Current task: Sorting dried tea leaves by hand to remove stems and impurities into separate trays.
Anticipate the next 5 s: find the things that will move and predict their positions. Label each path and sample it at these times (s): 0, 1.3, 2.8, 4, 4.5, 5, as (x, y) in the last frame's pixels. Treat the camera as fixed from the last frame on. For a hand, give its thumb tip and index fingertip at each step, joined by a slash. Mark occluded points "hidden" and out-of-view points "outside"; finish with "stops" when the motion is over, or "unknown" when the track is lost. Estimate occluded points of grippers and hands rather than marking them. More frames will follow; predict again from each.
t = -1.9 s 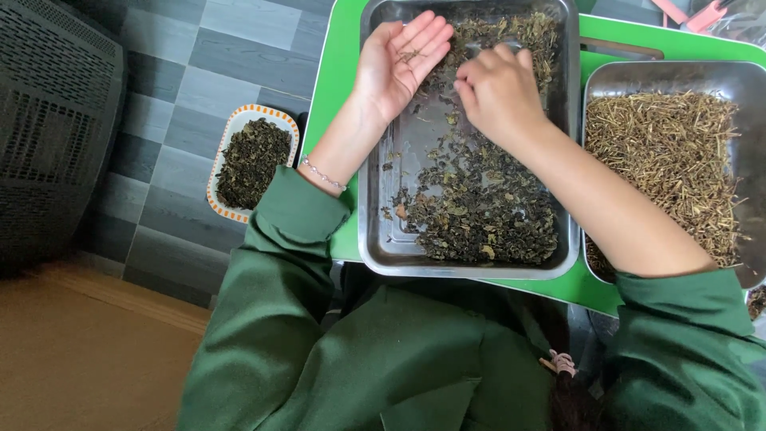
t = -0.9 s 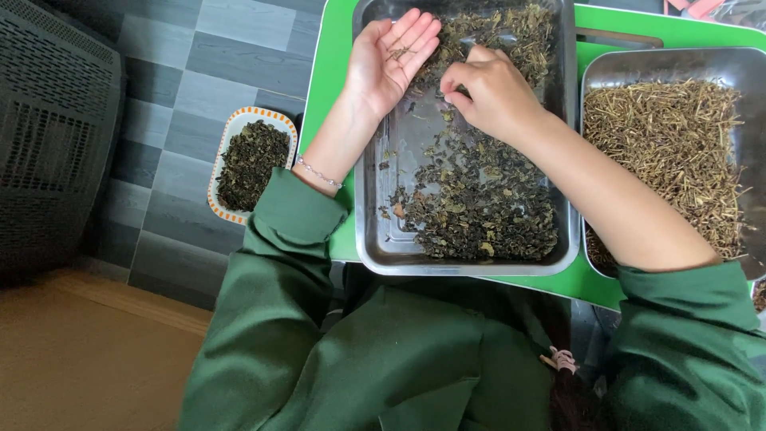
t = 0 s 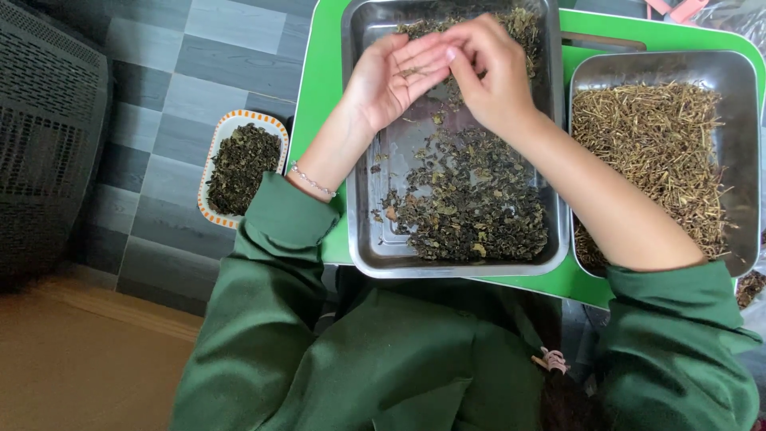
small bunch of tea stems: (408, 74) (395, 63) (388, 56) (401, 67) (412, 77) (415, 81)
left hand: (408, 37)/(440, 40) (388, 28)/(421, 25) (372, 25)/(407, 12) (389, 30)/(426, 29) (406, 41)/(443, 44) (410, 44)/(446, 49)
right hand: (450, 49)/(443, 42) (459, 99)/(465, 104) (427, 114)/(408, 96) (440, 67)/(440, 64) (435, 67)/(434, 51) (433, 60)/(435, 44)

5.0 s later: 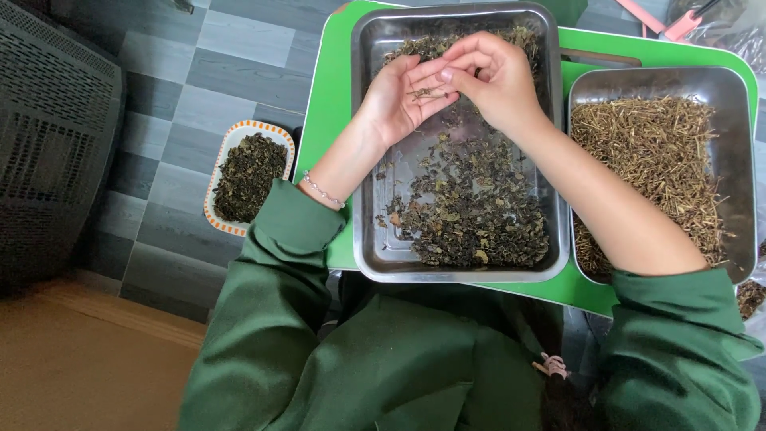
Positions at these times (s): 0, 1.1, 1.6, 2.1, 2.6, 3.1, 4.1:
small bunch of tea stems: (421, 93) (418, 87) (416, 86) (423, 90) (502, 111) hidden hidden
left hand: (417, 59)/(451, 64) (410, 53)/(446, 53) (407, 52)/(444, 49) (414, 54)/(452, 54) (516, 68)/(554, 82) (713, 109)/(712, 135) (491, 43)/(507, 47)
right hand: (440, 74)/(442, 59) (484, 63)/(466, 66) (492, 49)/(475, 44) (445, 83)/(445, 66) (583, 6)/(573, 18) (728, 188)/(693, 180) (631, 248)/(617, 240)

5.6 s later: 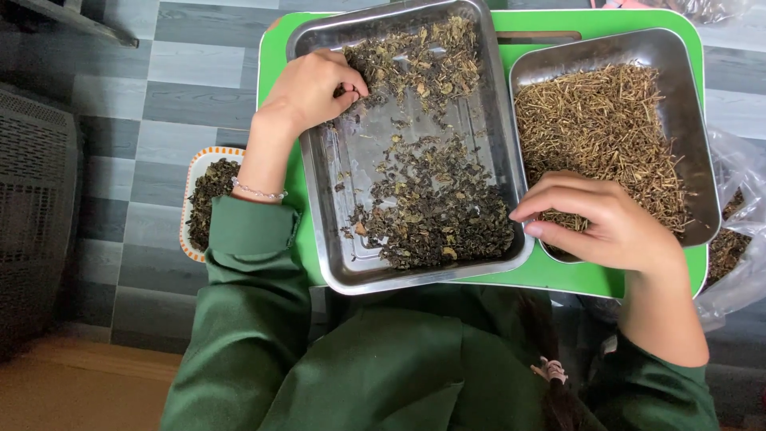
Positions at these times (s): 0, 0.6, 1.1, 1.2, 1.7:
left hand: (350, 92)/(366, 94) (360, 99)/(369, 93) (389, 106)/(390, 103) (392, 105)/(393, 104) (397, 109)/(400, 106)
right hand: (529, 234)/(513, 219) (513, 236)/(495, 222) (472, 110)/(466, 96) (464, 100)/(469, 96) (464, 95)/(462, 95)

